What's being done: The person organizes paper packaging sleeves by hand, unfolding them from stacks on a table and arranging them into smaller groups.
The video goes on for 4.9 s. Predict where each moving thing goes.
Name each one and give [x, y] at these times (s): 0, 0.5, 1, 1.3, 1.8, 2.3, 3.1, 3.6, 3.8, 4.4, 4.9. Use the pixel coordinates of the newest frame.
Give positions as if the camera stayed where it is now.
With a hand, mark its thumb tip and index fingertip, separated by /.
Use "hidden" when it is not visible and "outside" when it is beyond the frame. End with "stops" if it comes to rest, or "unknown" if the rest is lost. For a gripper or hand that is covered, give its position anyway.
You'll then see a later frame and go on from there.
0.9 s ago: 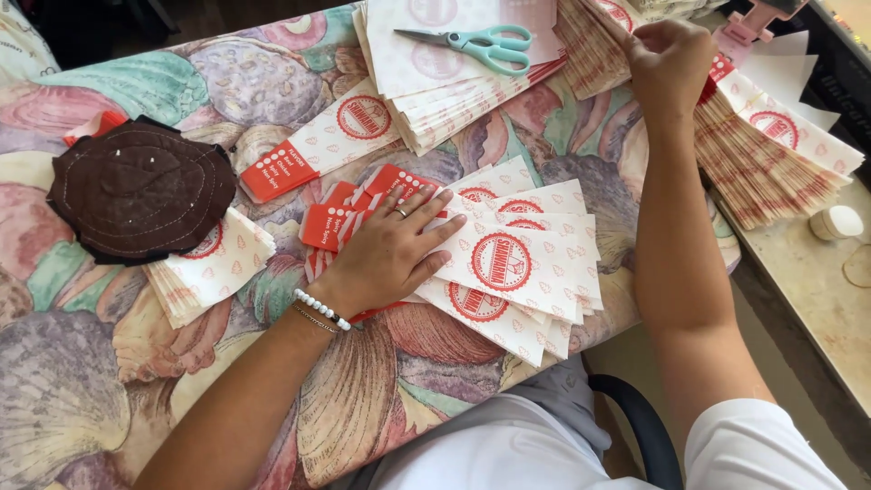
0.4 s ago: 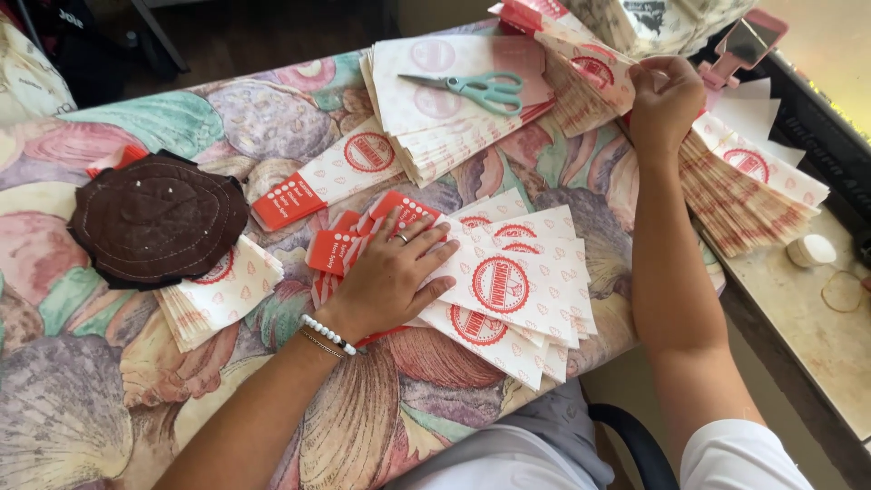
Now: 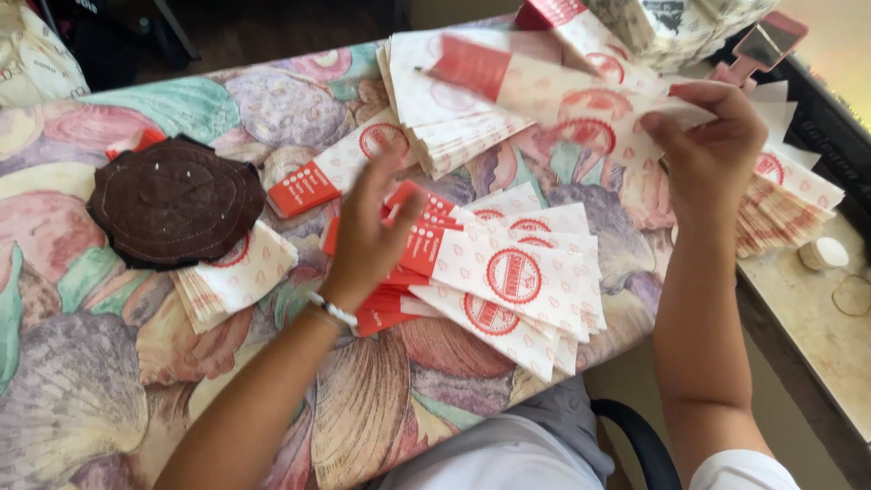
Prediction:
red and white paper sleeve: [569, 101] [536, 204] [540, 230] [698, 198] [571, 281] [576, 182] [505, 261] hidden hidden hidden hidden
red and white paper sleeve: hidden hidden hidden hidden hidden hidden [613, 57] [523, 229] [522, 230] [533, 235] [643, 228]
left hand: [420, 193]/[406, 145] [428, 204]/[428, 188] [426, 212]/[430, 195] [391, 230]/[427, 235] [448, 261]/[465, 236] [406, 200]/[421, 172] [476, 273]/[476, 240] [434, 216]/[423, 148] [432, 217]/[435, 205] [434, 220]/[421, 201] [397, 238]/[423, 231]
right hand: [643, 111]/[673, 93] [624, 212]/[634, 148] [646, 203]/[656, 187] [805, 200]/[806, 165] [647, 253]/[643, 238] [670, 255]/[642, 230] [645, 83]/[650, 80] [615, 226]/[636, 209] [619, 244]/[628, 208] [621, 219]/[635, 206] [736, 220]/[736, 212]

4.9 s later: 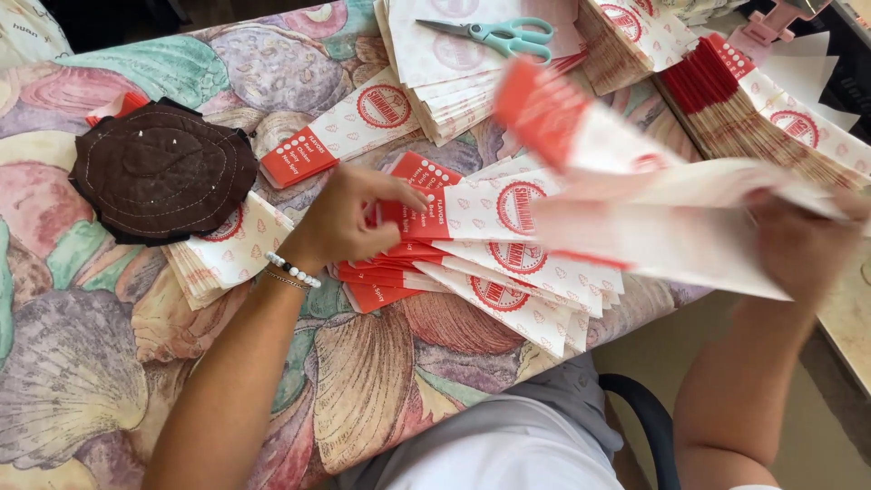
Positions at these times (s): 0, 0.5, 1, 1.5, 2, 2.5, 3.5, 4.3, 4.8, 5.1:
red and white paper sleeve: [660, 204] [667, 209] [505, 226] [505, 226] [505, 226] hidden hidden hidden hidden hidden
red and white paper sleeve: hidden hidden hidden [620, 19] [488, 164] [517, 206] [573, 230] [607, 177] [518, 244] hidden
left hand: [397, 218]/[424, 210] [450, 234]/[460, 219] [461, 224]/[483, 184] [462, 233]/[477, 190] [405, 156]/[387, 98] [418, 162]/[414, 160] [414, 180]/[434, 159] [467, 265]/[431, 206] [449, 315]/[491, 197] [445, 302]/[461, 192]
right hand: [761, 194]/[762, 186] [798, 182]/[801, 184] [611, 262]/[569, 220] [666, 41]/[657, 39] [609, 195]/[634, 206] [630, 212]/[634, 167] [655, 204]/[659, 188] [685, 224]/[671, 206] [545, 235]/[518, 146] [475, 248]/[453, 181]

